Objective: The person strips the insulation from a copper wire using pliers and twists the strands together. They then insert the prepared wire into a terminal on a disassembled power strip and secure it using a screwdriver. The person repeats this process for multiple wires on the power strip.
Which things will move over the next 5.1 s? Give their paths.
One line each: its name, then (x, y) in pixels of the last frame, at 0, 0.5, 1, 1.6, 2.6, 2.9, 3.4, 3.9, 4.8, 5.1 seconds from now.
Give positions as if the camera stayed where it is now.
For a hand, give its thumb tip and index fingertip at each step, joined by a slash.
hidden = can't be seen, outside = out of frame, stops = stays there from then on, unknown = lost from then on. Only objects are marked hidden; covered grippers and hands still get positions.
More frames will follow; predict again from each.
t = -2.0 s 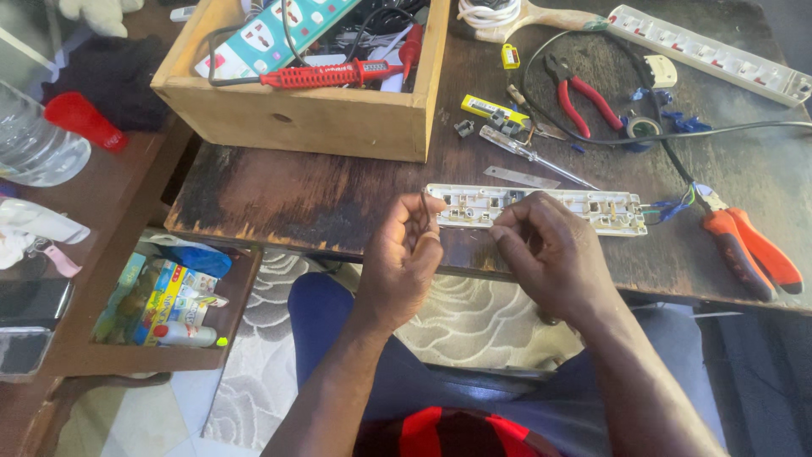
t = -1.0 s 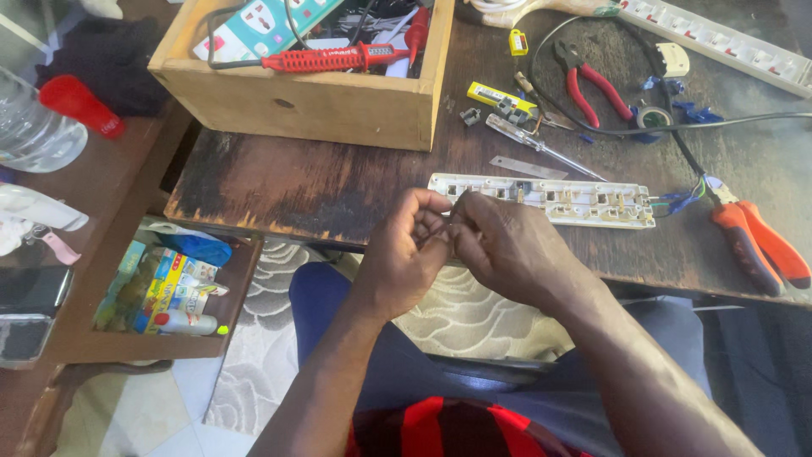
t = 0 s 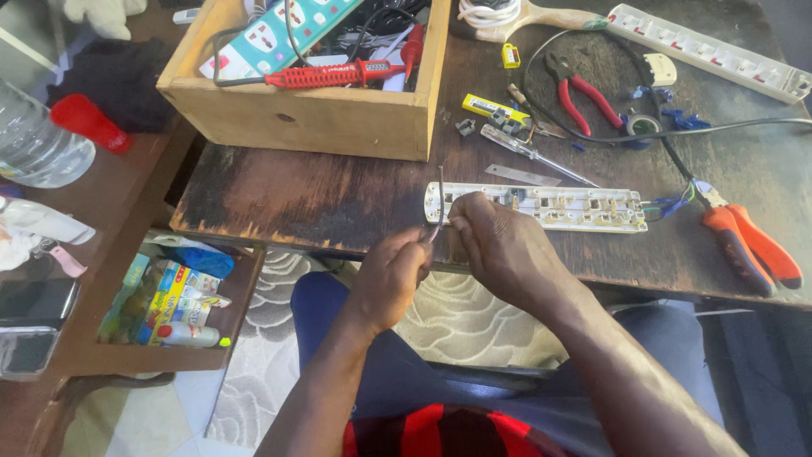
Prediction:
short brown insulated copper wire: (440, 218) (443, 219) (432, 209) (408, 197) (422, 215) (411, 212) (415, 218) (412, 208) (417, 209) (409, 213)
left hand: (422, 244)/(427, 262) (434, 239)/(431, 234) (420, 219)/(432, 218) (398, 220)/(426, 211) (404, 239)/(411, 214) (395, 233)/(407, 225) (395, 234)/(405, 212) (399, 230)/(404, 212) (401, 229)/(408, 213) (396, 222)/(405, 205)
right hand: (460, 221)/(464, 214) (453, 234)/(456, 225) (448, 237)/(443, 228) (509, 176)/(506, 171) (426, 224)/(422, 245) (425, 244)/(428, 227) (425, 228)/(416, 260) (430, 252)/(462, 217) (437, 267)/(471, 221) (446, 222)/(428, 266)

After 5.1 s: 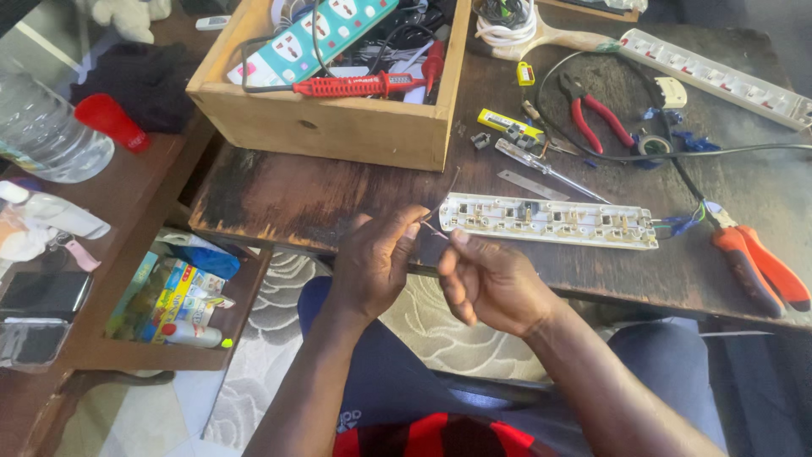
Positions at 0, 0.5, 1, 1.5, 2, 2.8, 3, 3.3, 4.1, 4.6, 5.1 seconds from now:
short brown insulated copper wire: (428, 218) (423, 216) (439, 222) (446, 221) (439, 240) (393, 245) (395, 239) (376, 238) (342, 226) (387, 238) (415, 228)
left hand: (416, 226)/(424, 210) (410, 227)/(416, 211) (423, 233)/(429, 215) (430, 235)/(434, 230) (430, 252)/(429, 251) (382, 246)/(382, 264) (373, 240)/(375, 255) (361, 209)/(367, 241) (299, 178)/(311, 208) (356, 195)/(363, 232) (381, 181)/(381, 217)
right hand: (463, 228)/(444, 271) (453, 270)/(467, 226) (452, 240)/(432, 272) (487, 220)/(490, 226) (482, 215)/(469, 239) (428, 239)/(415, 239) (424, 232)/(411, 239) (410, 240)/(393, 244) (430, 269)/(422, 254) (416, 255)/(419, 251) (721, 213)/(735, 202)

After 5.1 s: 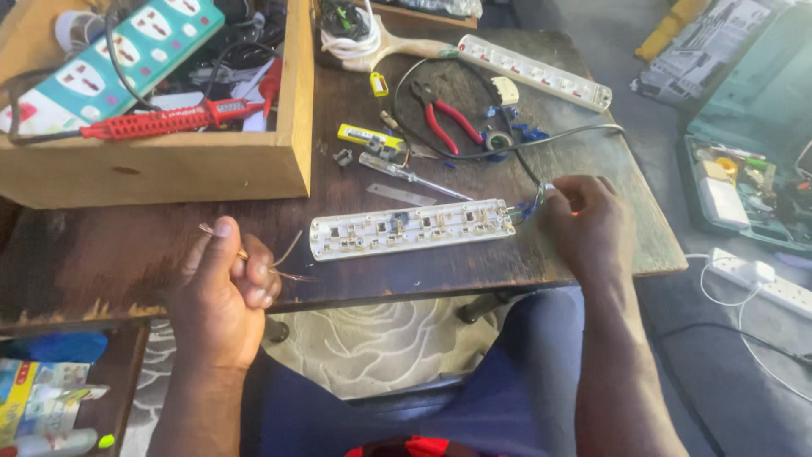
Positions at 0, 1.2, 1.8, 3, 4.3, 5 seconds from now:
short brown insulated copper wire: (274, 265) (265, 238) (239, 234) (255, 239) (248, 251) (249, 264)
red-handled pliers: (438, 114) (469, 109) (334, 272) (308, 270) (276, 254) (268, 245)
left hand: (219, 223)/(230, 262) (193, 224)/(224, 253) (176, 248)/(227, 263) (181, 268)/(227, 296) (207, 264)/(225, 238) (224, 285)/(246, 266)
right hand: (550, 191)/(558, 179) (483, 91)/(473, 113) (352, 315)/(345, 271) (329, 299)/(321, 260) (265, 298)/(277, 277) (273, 277)/(285, 267)

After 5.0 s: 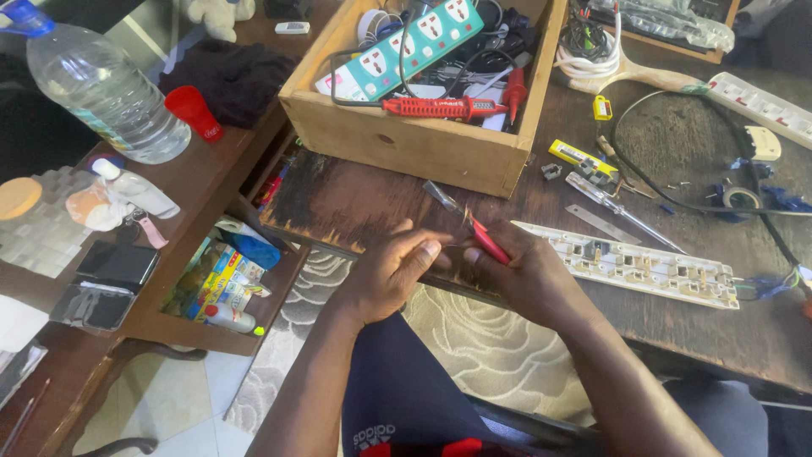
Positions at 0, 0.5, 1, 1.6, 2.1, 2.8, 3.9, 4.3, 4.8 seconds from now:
short brown insulated copper wire: (454, 239) (421, 211) (432, 210) (426, 206) (444, 208) (442, 226) (464, 203) (466, 203) (434, 218)
red-handled pliers: (475, 227) (511, 232) (482, 254) (472, 254) (477, 263) (473, 284) (487, 266) (482, 261) (478, 255)
left hand: (433, 249)/(448, 240) (410, 222)/(426, 228) (420, 230)/(432, 238) (417, 225)/(426, 227) (423, 224)/(428, 232) (425, 230)/(441, 244) (434, 228)/(439, 231) (442, 230)/(455, 235) (428, 223)/(438, 229)
right hand: (468, 257)/(475, 251) (501, 264)/(516, 237) (479, 290)/(488, 253) (471, 278)/(478, 252) (465, 284)/(486, 290) (504, 296)/(490, 343) (474, 289)/(474, 299) (469, 293)/(473, 263) (469, 280)/(487, 265)

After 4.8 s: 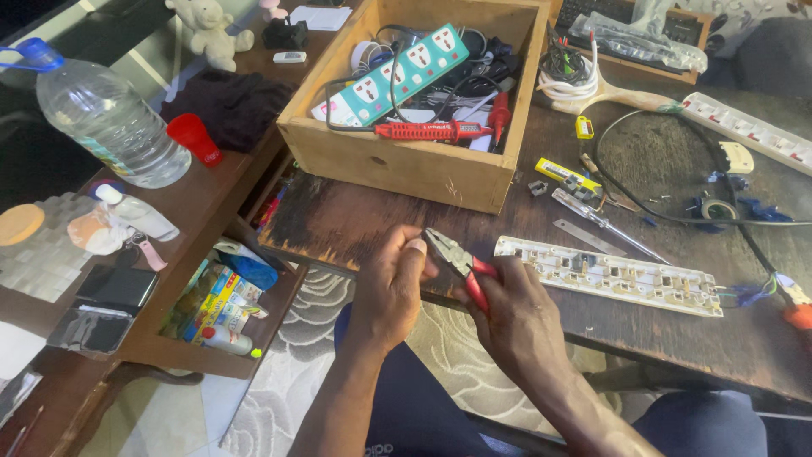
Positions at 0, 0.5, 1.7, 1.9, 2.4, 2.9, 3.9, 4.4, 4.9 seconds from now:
short brown insulated copper wire: (425, 236) (438, 220) (431, 233) (462, 211) (445, 228) (432, 209) (440, 213) (445, 207) (441, 222)
red-handled pliers: (469, 270) (466, 276) (471, 292) (477, 276) (509, 265) (500, 288) (463, 267) (463, 270) (468, 285)
left hand: (419, 241)/(430, 247) (410, 231)/(431, 248) (411, 235)/(429, 252) (433, 230)/(439, 248) (424, 231)/(435, 227) (405, 227)/(413, 215) (412, 226)/(417, 234) (410, 220)/(427, 244) (411, 231)/(431, 251)
right hand: (461, 295)/(478, 280) (452, 302)/(466, 301) (497, 312)/(461, 343) (466, 303)/(443, 305) (488, 289)/(479, 269) (485, 314)/(483, 289) (450, 291)/(464, 283) (454, 298)/(457, 329) (492, 302)/(471, 340)

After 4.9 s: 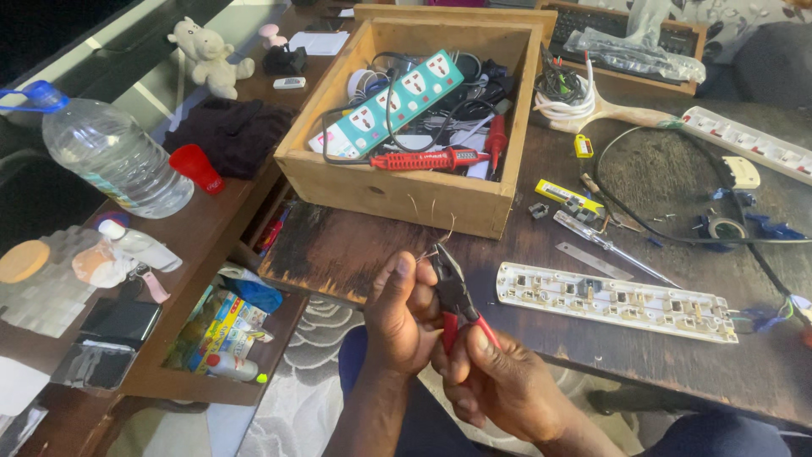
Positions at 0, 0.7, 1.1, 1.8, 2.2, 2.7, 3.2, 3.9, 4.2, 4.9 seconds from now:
short brown insulated copper wire: (431, 249) (387, 239) (401, 258) (404, 276) (397, 282) (411, 283) (413, 284) (405, 285) (400, 274) (405, 280)
red-handled pliers: (461, 314) (449, 295) (427, 266) stops
left hand: (401, 260)/(422, 279) (385, 259)/(389, 255) (392, 277)/(398, 271) (391, 297)/(397, 298) (391, 298)/(395, 293) (402, 296)/(408, 283) (404, 300)/(409, 281) (399, 299)/(408, 289) (400, 288)/(404, 281) (416, 290)/(418, 284)
right hand: (486, 330)/(466, 370) (445, 329)/(456, 307) (420, 289)/(433, 270) (405, 304)/(410, 269) (417, 302)/(422, 289) (437, 293)/(446, 281) (447, 300)/(461, 294) (465, 313)/(465, 301) (476, 301)/(484, 288) (489, 260)/(524, 252)

